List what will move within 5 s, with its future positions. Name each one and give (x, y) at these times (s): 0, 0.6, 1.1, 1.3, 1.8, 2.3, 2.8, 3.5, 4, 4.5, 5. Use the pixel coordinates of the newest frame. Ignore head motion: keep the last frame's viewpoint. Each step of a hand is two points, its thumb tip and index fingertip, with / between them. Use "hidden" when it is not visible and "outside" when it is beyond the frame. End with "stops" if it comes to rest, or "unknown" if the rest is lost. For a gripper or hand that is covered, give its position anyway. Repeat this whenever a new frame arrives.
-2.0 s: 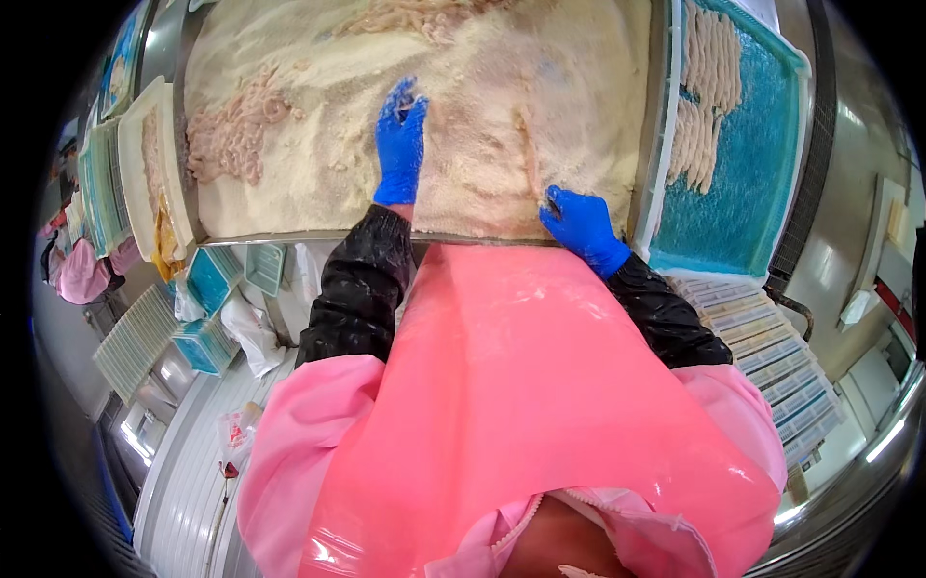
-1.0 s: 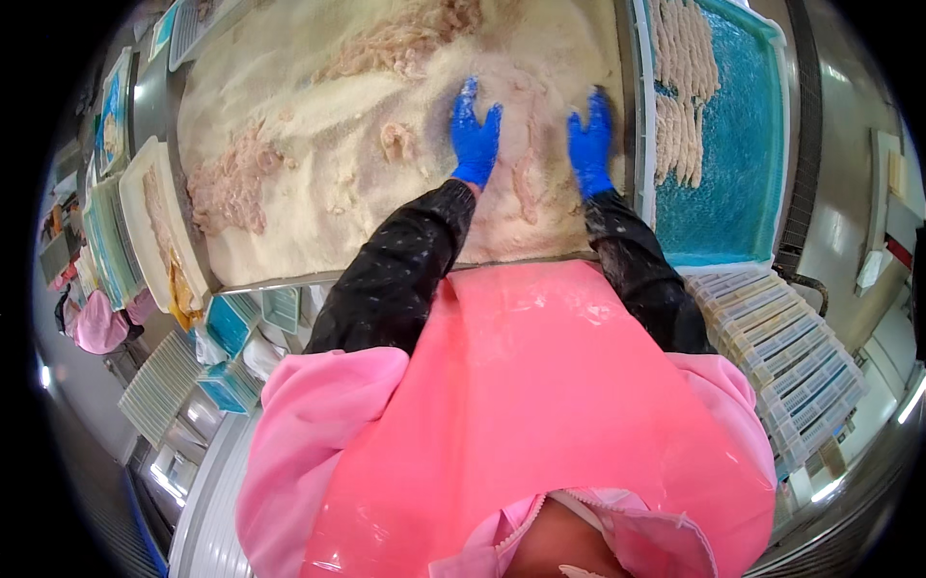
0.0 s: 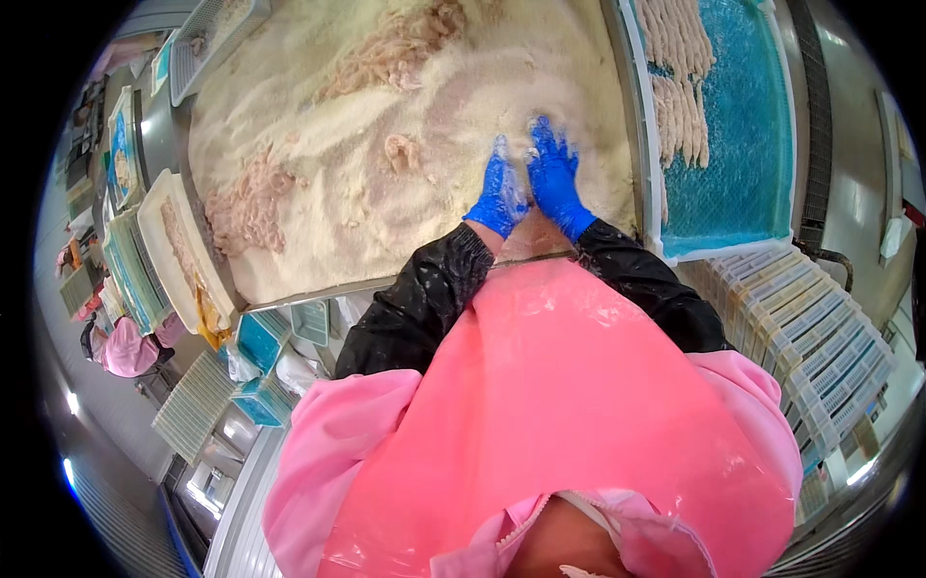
long floured meat strip: hidden (577, 125) (763, 18) (710, 44) (699, 58) (705, 37) stops
long floured meat strip: hidden hidden hidden hidden hidden hidden hidden (452, 48) (476, 103) (503, 157) (507, 164)
left hand: (505, 138)/(536, 136) (525, 258)/(534, 213) (559, 173)/(579, 142) (552, 150)/(572, 130) (589, 161)/(605, 135) (569, 131)/(576, 97) (473, 190)/(497, 163) (477, 191)/(488, 169) (477, 179)/(481, 155) (461, 143)/(468, 121) (484, 157)/(506, 148)
right hand: (519, 156)/(524, 125) (629, 131)/(597, 139) (768, 26)/(758, 23) (718, 47)/(721, 46) outside (703, 70)/(705, 48) (513, 66)/(501, 37) (498, 55)/(501, 58) (529, 172)/(537, 155) (519, 117)/(525, 81) (501, 169)/(494, 138)

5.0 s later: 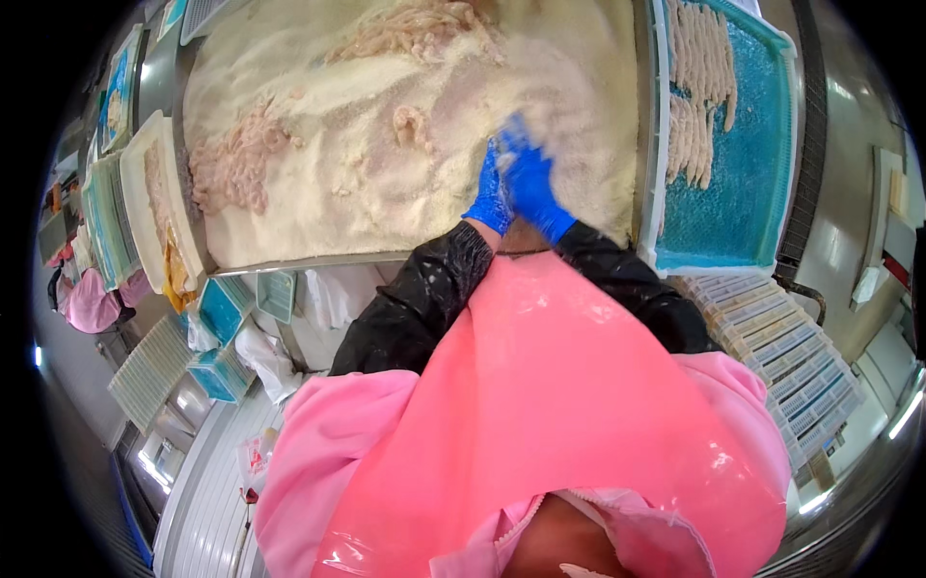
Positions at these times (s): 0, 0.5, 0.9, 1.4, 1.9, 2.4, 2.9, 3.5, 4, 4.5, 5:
long floured meat strip: (520, 151) (521, 159) (716, 108) (731, 48) stops
floured meat strip: hidden hidden hidden hidden hidden hidden (510, 79) (520, 130) (530, 143) (719, 125) (704, 143)
left hand: (492, 143)/(513, 139) (486, 148)/(520, 139) (481, 144)/(510, 154) (473, 141)/(500, 154) (478, 140)/(505, 154) (482, 156)/(502, 159) (488, 160)/(507, 162) (500, 115)/(524, 108) (490, 133)/(535, 131) (479, 137)/(514, 144) (488, 149)/(504, 149)
right hand: (506, 159)/(505, 127) (524, 162)/(526, 150) (726, 114)/(707, 110) (733, 63)/(735, 62) (739, 78)/(737, 72) (507, 73)/(511, 54) (528, 117)/(539, 105) (520, 131)/(525, 97) (548, 143)/(551, 133) (719, 142)/(724, 132) (711, 127)/(713, 120)

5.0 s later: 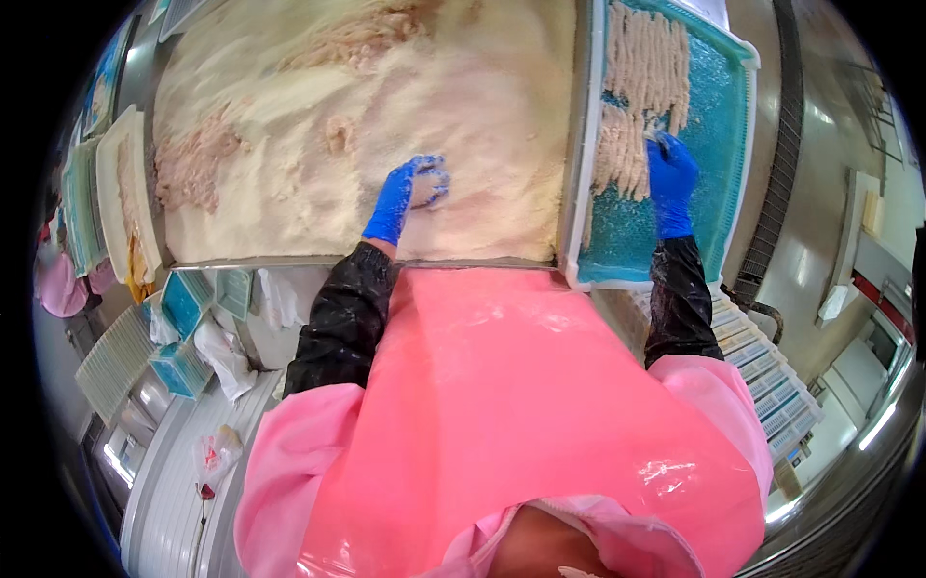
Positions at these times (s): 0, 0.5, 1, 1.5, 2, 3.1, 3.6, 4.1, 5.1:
floured meat strip: hidden hidden (427, 29) (470, 147) (461, 166) (367, 154) (373, 142) (381, 159) (483, 154)
left hand: (420, 157)/(438, 158) (423, 179)/(432, 171) (436, 190)/(441, 170) (433, 188)/(436, 169) (340, 138)/(356, 120) (334, 135)/(350, 102) (344, 132)/(363, 108) (349, 137)/(363, 122) (403, 122)/(419, 108)
right hand: (652, 140)/(656, 133) (434, 66)/(434, 45) (427, 24)/(434, 26) (479, 163)/(487, 167) (471, 167)/(472, 149) (381, 181)/(381, 163) (380, 154)/(387, 133) (404, 161)/(396, 163) (531, 133)/(537, 110)

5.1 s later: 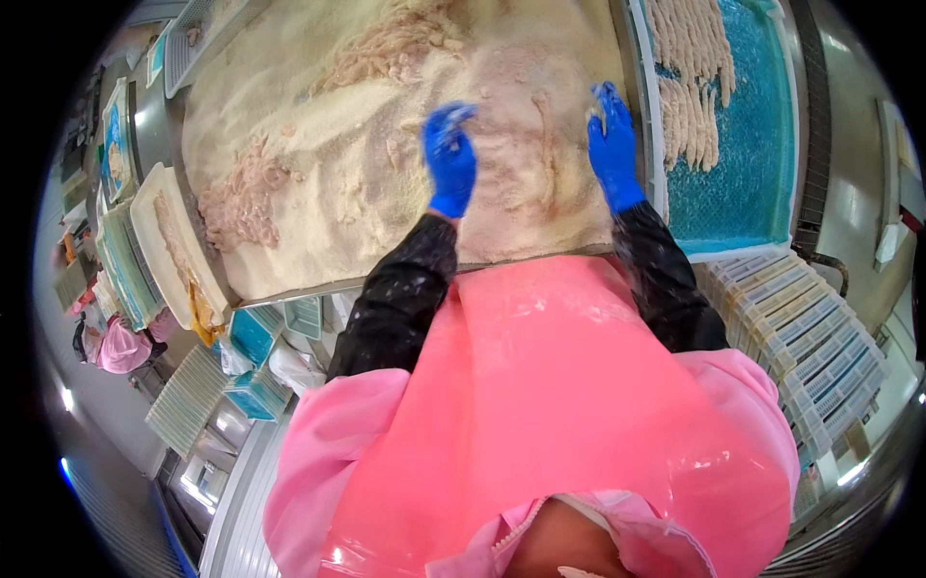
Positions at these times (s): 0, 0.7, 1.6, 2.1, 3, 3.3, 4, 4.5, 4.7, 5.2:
floured meat strip: (547, 144) (527, 157) (764, 50) (717, 22) (719, 14) stops
small curled meat piece: (407, 142) (407, 142) (407, 142) (407, 142) (406, 139) (410, 168) (428, 171) (441, 174) (444, 163) (468, 159)
left hand: (459, 127)/(474, 111) (524, 156)/(541, 137) (486, 147)/(520, 158) (484, 146)/(518, 160) (403, 147)/(392, 141) (389, 168)/(397, 135) (463, 162)/(462, 132) (413, 149)/(415, 120) (412, 147)/(418, 117) (443, 137)/(452, 103)
right hand: (589, 116)/(590, 92) (527, 163)/(531, 127) (768, 51)/(759, 47) (732, 20)/(727, 21) (443, 130)/(438, 113) (451, 155)/(446, 129) (439, 186)/(443, 117) (513, 56)/(515, 43) (506, 81)/(504, 69) (472, 142)/(466, 120)

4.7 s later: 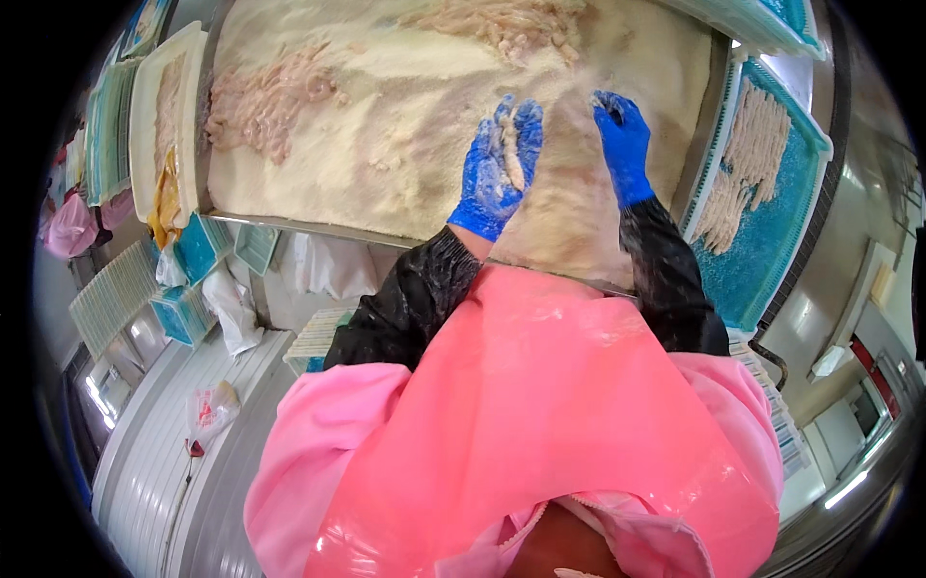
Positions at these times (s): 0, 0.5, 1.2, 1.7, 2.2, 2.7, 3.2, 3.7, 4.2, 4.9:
small curled meat piece: (512, 153) (551, 163) hidden hidden (692, 272) (682, 263) stops
short floured meat piece: hidden hidden hidden hidden hidden hidden (560, 81) (567, 83) (476, 149) (522, 183)
left hand: (493, 124)/(510, 99) (539, 132)/(557, 105) (611, 184)/(611, 143) (617, 197)/(638, 172) (681, 210)/(677, 164) (560, 231)/(585, 197) (494, 180)/(507, 162) (460, 152)/(468, 148) (469, 148)/(477, 119) (506, 160)/(515, 126)
right hand: (595, 107)/(597, 95) (568, 151)/(576, 130) (608, 204)/(628, 150) (682, 260)/(685, 189) (712, 271)/(707, 242) (657, 241)/(661, 219) (574, 93)/(571, 73) (574, 76)/(571, 72) (574, 167)/(570, 154) (528, 210)/(535, 183)

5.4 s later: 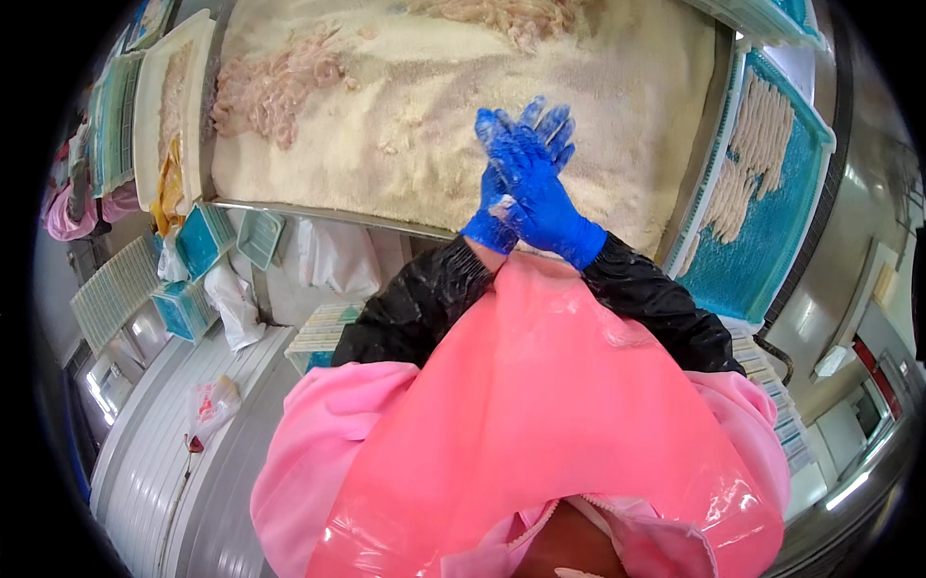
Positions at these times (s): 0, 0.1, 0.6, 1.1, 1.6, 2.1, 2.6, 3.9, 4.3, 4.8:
short floured meat piece: (499, 158) (493, 157) (468, 154) (481, 150) (468, 151) (465, 152) (481, 153) (593, 166) (664, 178) (753, 218)
raw pink meat strip: hidden hidden hidden (572, 50) (513, 54) (505, 76) stops
thin meat scrap: hidden hidden hidden hidden hidden (560, 51) (585, 116) hidden hidden hidden
left hand: (505, 124)/(543, 109) (495, 122)/(524, 113) (454, 126)/(474, 119) (469, 125)/(490, 116) (459, 122)/(475, 109) (456, 123)/(473, 111) (473, 124)/(493, 110) (573, 145)/(585, 124) (633, 167)/(642, 144) (699, 182)/(689, 138)
right hand: (489, 196)/(486, 133) (486, 173)/(479, 117) (583, 78)/(587, 68) (598, 62)/(592, 65) (514, 104)/(521, 93) (578, 68)/(572, 66) (595, 138)/(610, 125) (598, 173)/(614, 119) (692, 224)/(694, 159) (771, 228)/(764, 195)

